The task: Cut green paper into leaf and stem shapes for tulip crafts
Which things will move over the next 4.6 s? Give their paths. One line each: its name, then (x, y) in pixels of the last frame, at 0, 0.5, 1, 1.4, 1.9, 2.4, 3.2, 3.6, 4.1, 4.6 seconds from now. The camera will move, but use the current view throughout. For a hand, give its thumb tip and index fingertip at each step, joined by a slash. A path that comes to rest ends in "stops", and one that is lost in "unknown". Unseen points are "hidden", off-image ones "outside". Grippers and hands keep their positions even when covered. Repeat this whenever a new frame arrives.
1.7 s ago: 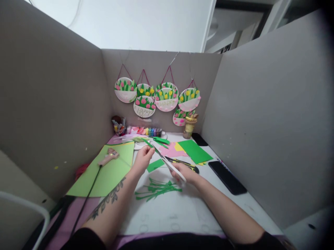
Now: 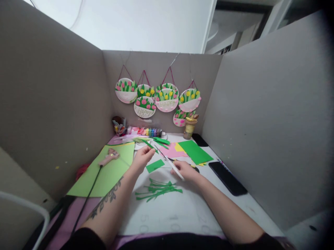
white-handled scissors: (169, 162) (164, 179) (164, 177) (168, 180) stops
green paper leaf cutout: (149, 145) (153, 148) (162, 156) (170, 166) (172, 162) (172, 163) (172, 163) (171, 164) (173, 161) (176, 159)
left hand: (156, 149)/(151, 155) (157, 151)/(154, 157) (165, 161)/(161, 165) (173, 174)/(166, 176) (175, 171)/(170, 174) (172, 168)/(169, 173) (166, 167)/(165, 171) (166, 167)/(166, 171) (167, 165)/(166, 168) (168, 165)/(168, 168)
right hand: (172, 173)/(174, 172) (172, 183)/(167, 175) (172, 178)/(172, 180) (171, 164)/(167, 164) (169, 165)/(170, 167) (169, 165)/(168, 166) (177, 155)/(180, 161) (174, 158)/(178, 165) (177, 155)/(181, 162) (168, 164)/(170, 165)

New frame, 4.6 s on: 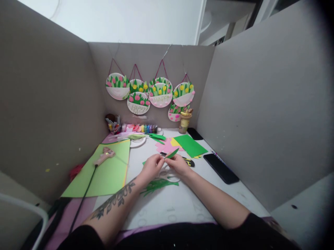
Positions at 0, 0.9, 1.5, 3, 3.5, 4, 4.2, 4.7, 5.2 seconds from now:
white-handled scissors: (167, 175) (167, 175) (167, 175) (167, 175) (167, 175) (167, 175) (161, 174) (174, 149) (181, 150)
green paper leaf cutout: (172, 154) (170, 157) (169, 157) (161, 138) hidden hidden hidden hidden hidden
small green paper rectangle: (145, 163) (145, 163) (145, 163) (145, 163) (147, 161) (153, 160) (153, 159) (153, 154) (153, 156)
left hand: (163, 160)/(164, 164) (161, 160)/(163, 163) (159, 159)/(161, 162) (150, 158)/(151, 161) (147, 164)/(145, 162) (145, 163)/(146, 163) (145, 160)/(146, 161) (145, 156)/(147, 155) (145, 154)/(149, 154)
right hand: (164, 160)/(165, 160) (168, 157)/(171, 159) (174, 152)/(176, 155) (162, 135)/(165, 136) (168, 165)/(167, 164) (173, 176)/(167, 171) (174, 174)/(169, 169) (182, 155)/(183, 152) (188, 154)/(188, 153)

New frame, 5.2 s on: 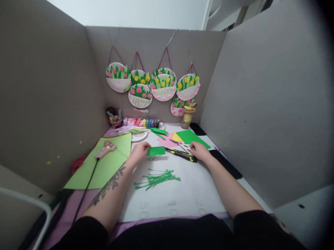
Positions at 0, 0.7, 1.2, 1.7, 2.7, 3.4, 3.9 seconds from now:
small green paper rectangle: (156, 151) (152, 146) (152, 146) (154, 154) stops
left hand: (146, 148)/(150, 148) (143, 144)/(146, 143) (143, 144)/(147, 144) (145, 150)/(150, 150) (150, 152)/(151, 154) (151, 156)/(152, 160) (148, 156)/(149, 160)
right hand: (190, 149)/(190, 148) (160, 162)/(151, 161) (163, 170)/(156, 173) (166, 164)/(162, 166) (161, 157)/(161, 158) (163, 154)/(163, 156) (164, 154)/(164, 156)

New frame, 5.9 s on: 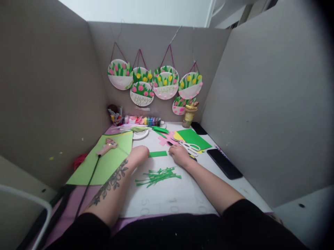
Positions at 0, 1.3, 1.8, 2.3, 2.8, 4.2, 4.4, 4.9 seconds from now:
left hand: (145, 156)/(147, 157) (154, 153)/(154, 156) (150, 153)/(150, 157) (149, 154)/(148, 157) (149, 155)/(155, 155) unknown
right hand: (172, 153)/(169, 154) (162, 154)/(162, 155) (164, 151)/(164, 153) (164, 150)/(165, 151) (166, 150)/(164, 150) (159, 158)/(156, 159) (167, 158)/(165, 159) (169, 157)/(167, 160)

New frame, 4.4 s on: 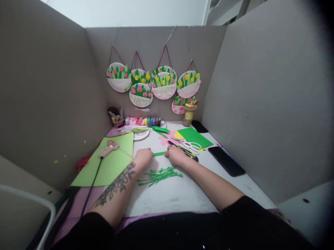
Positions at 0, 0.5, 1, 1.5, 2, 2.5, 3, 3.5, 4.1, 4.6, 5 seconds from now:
left hand: (149, 156)/(149, 157) (158, 157)/(156, 158) (150, 159)/(149, 160) (150, 161)/(147, 161) (149, 155)/(146, 158) (154, 151)/(155, 153) (157, 154)/(161, 154) (163, 153)/(158, 156) stops
right hand: (168, 157)/(167, 159) (170, 157)/(168, 159) (160, 159)/(155, 158) (167, 158)/(163, 157) (173, 156)/(171, 156) (177, 150)/(176, 146) (180, 151)/(175, 150) stops

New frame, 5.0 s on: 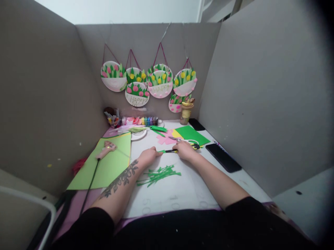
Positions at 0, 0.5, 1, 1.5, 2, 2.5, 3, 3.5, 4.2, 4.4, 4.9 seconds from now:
black and yellow utility knife: (182, 149) (182, 150) (182, 152) (180, 152) (180, 151) (179, 153) (176, 154) (175, 154) (174, 156) (174, 156) (170, 156)
left hand: (163, 152)/(157, 156) (163, 152)/(157, 156) (163, 152)/(157, 155) (158, 154)/(158, 155) (158, 156)/(158, 157) (158, 156)/(158, 158) (155, 156)/(159, 158) (151, 157)/(154, 160) stops
right hand: (178, 150)/(173, 151) (177, 152)/(173, 152) (176, 153)/(173, 153) (175, 153)/(171, 152) (174, 152)/(171, 152) (172, 154)/(169, 154) (169, 156)/(166, 156) (169, 157)/(165, 156) (167, 158)/(164, 158) (167, 158)/(164, 158) (164, 159)/(161, 159)

